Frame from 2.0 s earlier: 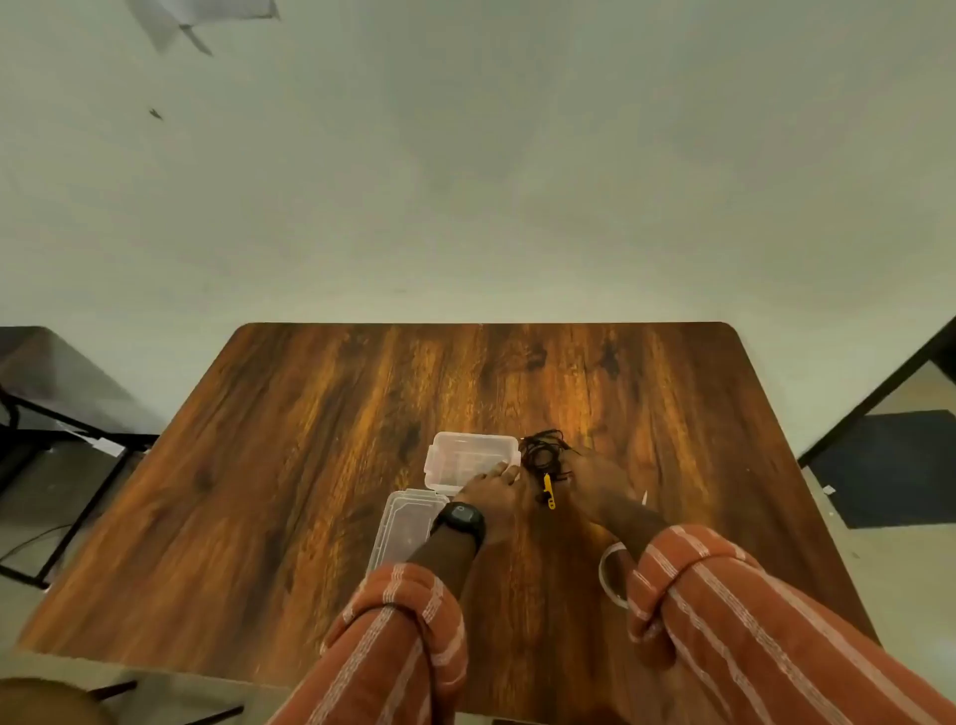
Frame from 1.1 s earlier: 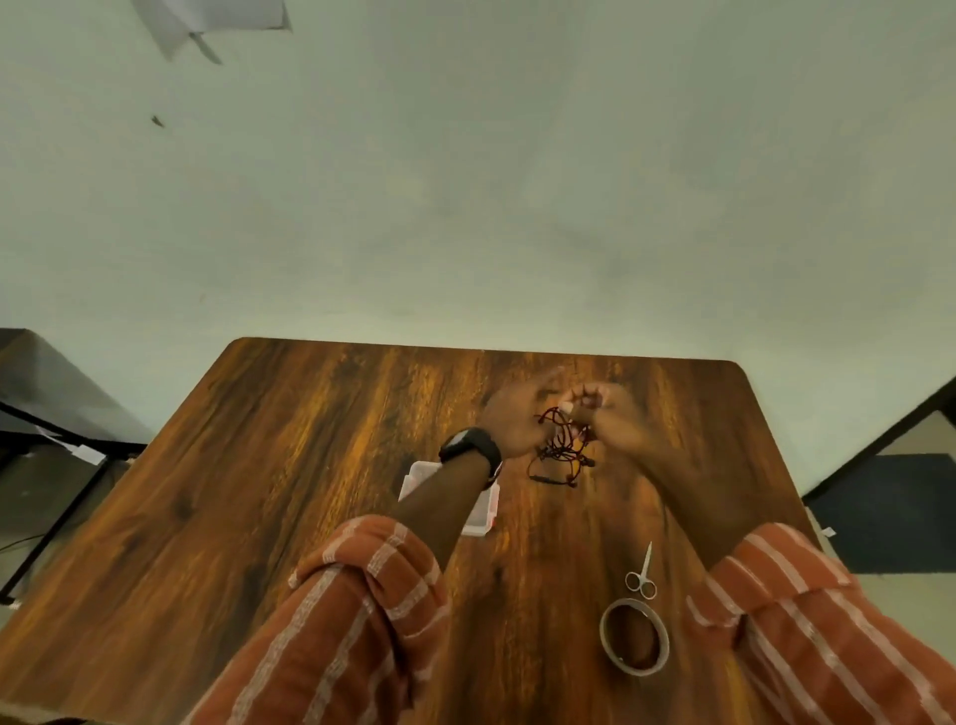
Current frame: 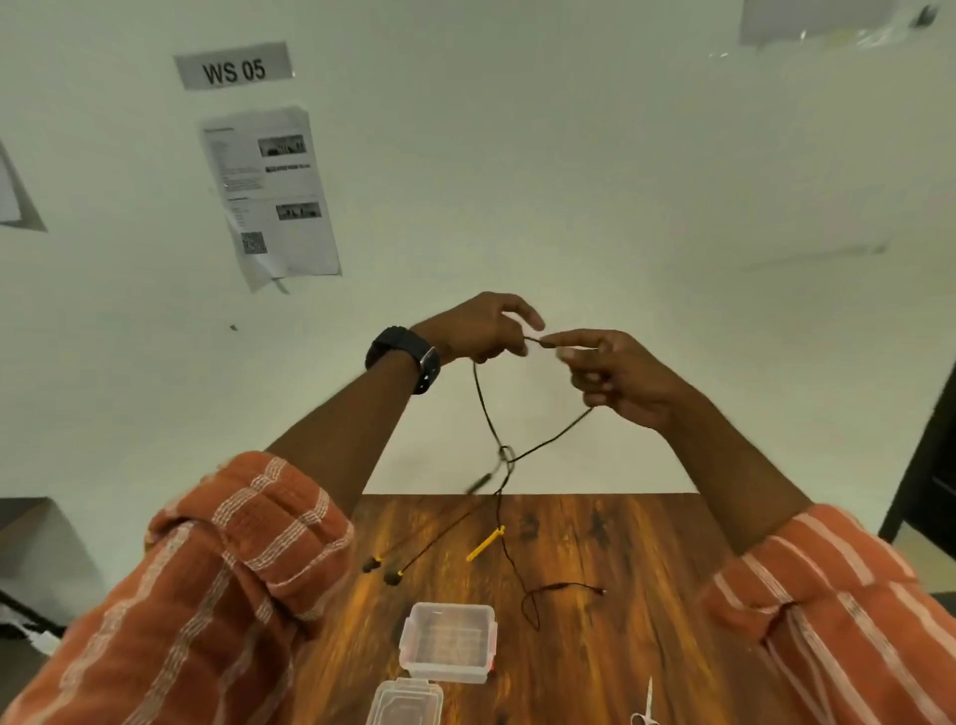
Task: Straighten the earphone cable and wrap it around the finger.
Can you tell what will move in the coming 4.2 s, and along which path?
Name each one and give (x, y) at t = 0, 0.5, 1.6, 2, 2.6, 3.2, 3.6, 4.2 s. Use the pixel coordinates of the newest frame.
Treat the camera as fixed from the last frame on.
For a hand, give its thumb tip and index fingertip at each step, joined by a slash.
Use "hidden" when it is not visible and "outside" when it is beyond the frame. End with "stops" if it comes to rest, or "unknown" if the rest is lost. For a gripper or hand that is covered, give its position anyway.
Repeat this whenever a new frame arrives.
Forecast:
black wired earphones with yellow tag: (505, 456) (520, 343) (437, 407) (481, 400) (522, 292) (521, 366) (476, 392) (486, 347)
left hand: (523, 348)/(537, 335) (384, 341)/(378, 343) (405, 320)/(422, 332) (437, 351)/(442, 377) (428, 389)/(452, 395) (486, 392)/(498, 369) (440, 276)/(447, 254) (457, 278)/(491, 261)
right hand: (559, 353)/(542, 348) (660, 359)/(660, 361) (505, 261)/(522, 258) (457, 327)/(472, 344) (535, 270)/(534, 294) (531, 349)/(521, 376) (498, 435)/(482, 452) (506, 396)/(496, 418)

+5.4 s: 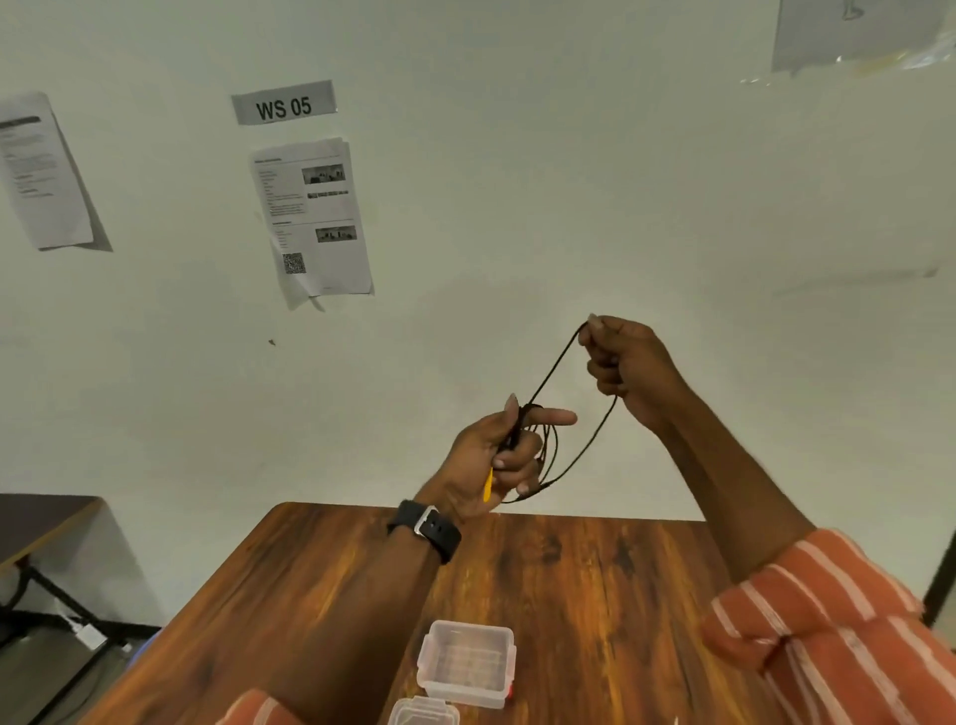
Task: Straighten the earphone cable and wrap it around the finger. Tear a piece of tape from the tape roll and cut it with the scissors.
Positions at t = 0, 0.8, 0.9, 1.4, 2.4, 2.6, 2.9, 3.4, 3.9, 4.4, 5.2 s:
black wired earphones with yellow tag: (538, 433) (555, 455) (542, 421) (530, 479) (542, 634) outside outside outside outside outside outside
roll of white masking tape: hidden hidden hidden hidden outside outside outside outside outside (553, 652) (542, 598)
left hand: (522, 398)/(577, 422) (545, 419)/(605, 450) (513, 371)/(572, 376) (537, 423)/(558, 478) (535, 604)/(553, 621) (544, 712)/(546, 718) outside outside outside/(528, 716) (575, 656)/(551, 608) (559, 615)/(518, 561)
right hand: (591, 316)/(585, 344) (575, 366)/(572, 392) (546, 414)/(544, 438) (542, 437)/(545, 450) (557, 606)/(547, 618) (558, 712)/(545, 715) outside outside outside (570, 689)/(565, 663) (555, 651)/(554, 626)

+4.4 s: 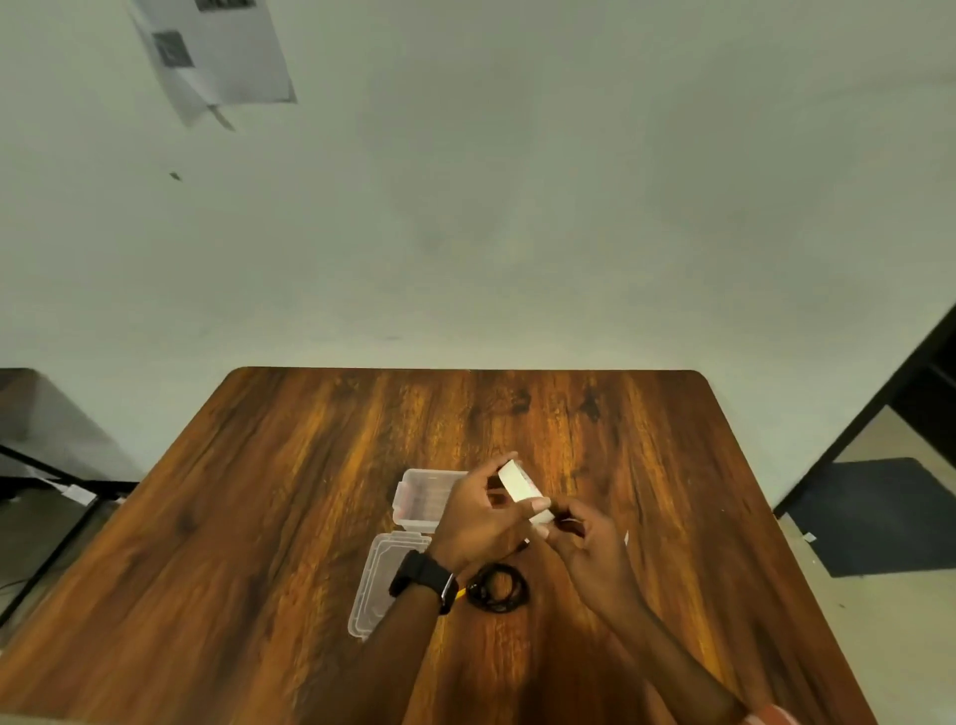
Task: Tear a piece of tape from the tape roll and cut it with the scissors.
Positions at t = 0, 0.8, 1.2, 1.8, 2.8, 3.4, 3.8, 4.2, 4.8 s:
roll of white masking tape: (524, 496) (515, 453) (512, 489) (546, 499) (541, 467) (531, 437) (532, 450) (528, 453) (544, 375)
left hand: (546, 501)/(523, 458) (533, 470)/(489, 418) (499, 437)/(517, 454) (583, 562)/(556, 436) (543, 483)/(543, 440) (524, 471)/(532, 437) (512, 465)/(527, 444) (519, 464)/(533, 442) (515, 394)/(503, 372)
right hand: (539, 527)/(535, 505) (528, 500)/(527, 477) (517, 509)/(514, 449) (558, 443)/(550, 439) (544, 413)/(545, 422) (535, 382)/(538, 391) (527, 386)/(534, 401) (520, 397)/(529, 409) (571, 388)/(583, 357)

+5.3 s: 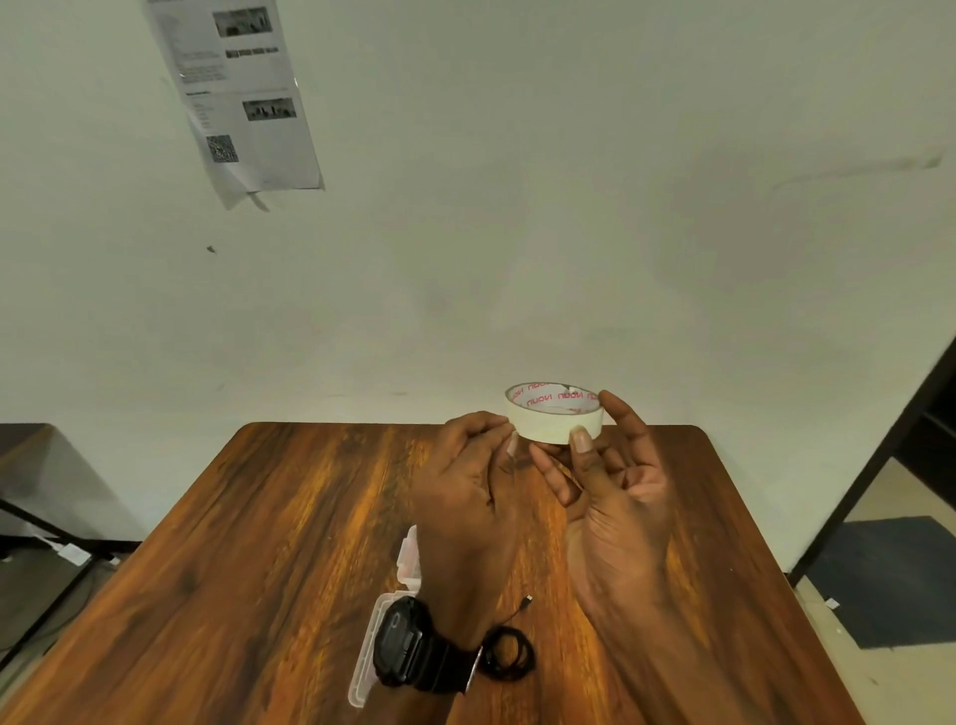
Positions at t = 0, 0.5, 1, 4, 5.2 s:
roll of white masking tape: (554, 413) (557, 411) (545, 411) (512, 497) (513, 511)
small silver scissors: hidden hidden hidden (634, 623) (564, 520)
left hand: (503, 439)/(504, 422) (507, 441)/(511, 436) (499, 421)/(497, 412) (494, 416)/(491, 420) (498, 424)/(495, 425)
right hand: (573, 439)/(594, 398) (576, 434)/(600, 390) (574, 435)/(588, 391) (649, 649)/(641, 650) (558, 532)/(560, 515)

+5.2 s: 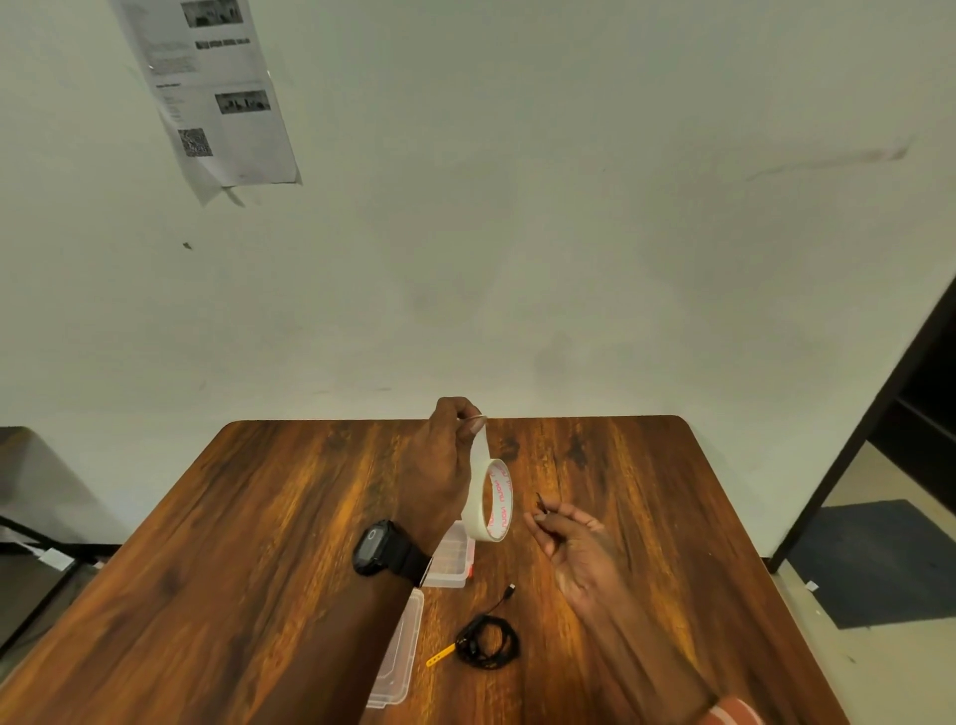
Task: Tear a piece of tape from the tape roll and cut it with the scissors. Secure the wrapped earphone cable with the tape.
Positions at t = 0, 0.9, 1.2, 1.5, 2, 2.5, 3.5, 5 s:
roll of white masking tape: (488, 501) (485, 495) (480, 491) (478, 490) (475, 480) (479, 481) (514, 525) (649, 642)
small silver scissors: (544, 510) (554, 465) (556, 440) (564, 416) (524, 450) (514, 436) (540, 502) hidden
short piece of white tape: hidden hidden hidden hidden hidden hidden (462, 482) (518, 570)
left hand: (473, 415)/(471, 417) (481, 409)/(476, 407) (479, 401)/(476, 401) (478, 398)/(474, 399) (482, 391)/(479, 388) (486, 397)/(489, 394) (448, 473)/(449, 472) (504, 567)/(514, 567)
right hand: (536, 521)/(538, 504) (545, 462)/(537, 451) (561, 455)/(526, 436) (547, 443)/(531, 414) (530, 481)/(535, 460) (514, 463)/(524, 453) (514, 522)/(515, 508) (570, 546)/(551, 569)

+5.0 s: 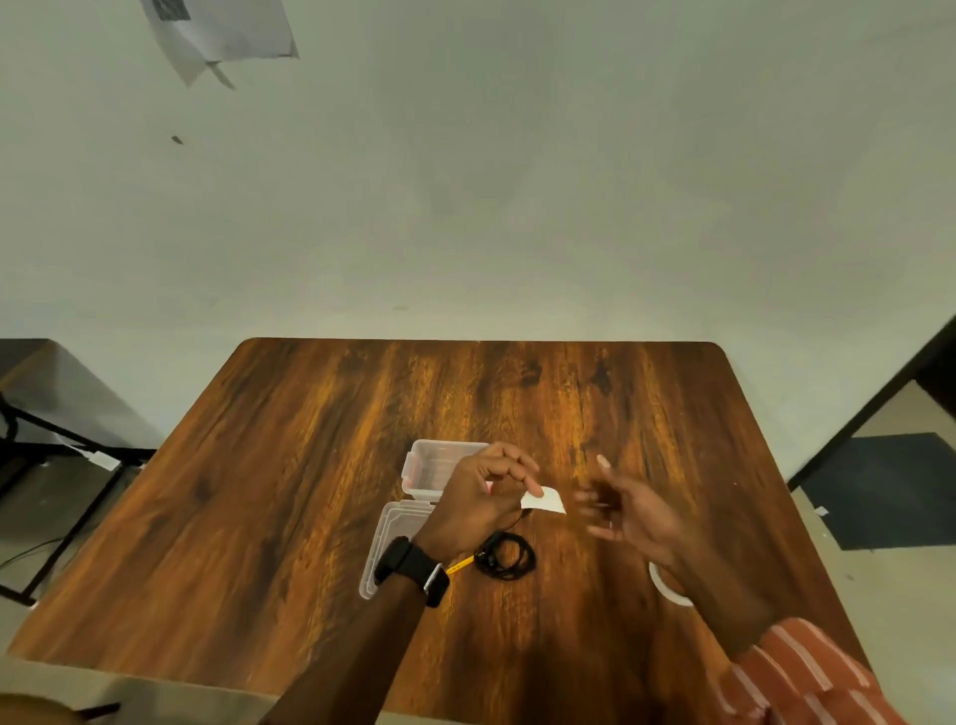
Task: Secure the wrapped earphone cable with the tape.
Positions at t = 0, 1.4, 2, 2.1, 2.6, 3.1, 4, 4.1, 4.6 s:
black wired earphones with yellow tag: (505, 555) (509, 558) (516, 551) (519, 538) (533, 476) (546, 473) (523, 449) (520, 445) (499, 441)
short piece of white tape: (544, 499) (592, 603) (529, 553) (528, 540) (551, 479) (551, 428) (524, 405) (515, 403) (488, 397)
left hand: (529, 495)/(540, 497) (506, 599)/(505, 575) (520, 590)/(517, 568) (518, 579)/(518, 563) (545, 504)/(539, 501) (537, 455)/(552, 414) (505, 419)/(511, 412) (502, 417)/(507, 412) (477, 404)/(485, 396)
right hand: (596, 475)/(575, 496) (582, 612)/(587, 609) (524, 565)/(519, 560) (526, 551)/(522, 549) (531, 488)/(538, 480) (546, 452)/(539, 443) (533, 447)/(515, 410) (516, 441)/(509, 409) (492, 394)/(490, 403)

